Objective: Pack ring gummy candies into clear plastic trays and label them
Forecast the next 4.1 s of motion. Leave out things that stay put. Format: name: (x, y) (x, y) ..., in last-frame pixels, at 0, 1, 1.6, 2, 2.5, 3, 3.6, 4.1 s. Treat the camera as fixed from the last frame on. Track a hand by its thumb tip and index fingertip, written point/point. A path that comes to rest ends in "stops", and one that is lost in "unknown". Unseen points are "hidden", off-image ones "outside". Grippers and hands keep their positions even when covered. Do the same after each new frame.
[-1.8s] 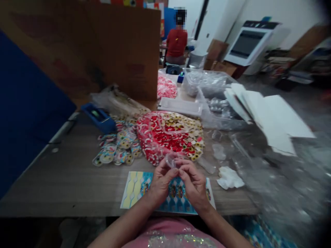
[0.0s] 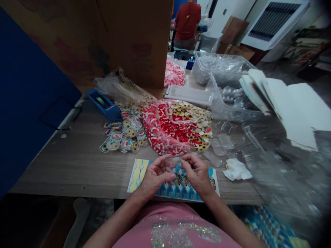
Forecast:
clear plastic tray: (174, 165) (166, 170) (168, 172) (169, 170) (173, 167) (173, 144) (172, 136) (170, 165)
red and white ring gummy candy: hidden hidden hidden hidden hidden hidden (199, 143) (171, 154)
left hand: (176, 174)/(172, 157) (165, 168)/(167, 161) (163, 160)/(168, 153) (165, 159)/(169, 157) (172, 161)/(173, 152) (184, 147)/(181, 135) (176, 127)/(176, 123) (169, 153)/(177, 159)
right hand: (182, 161)/(181, 162) (188, 161)/(182, 162) (192, 140)/(190, 140) (192, 141)/(188, 140) (195, 142)/(195, 142) (187, 150)/(180, 148) (202, 143)/(202, 143) (176, 156)/(174, 155)

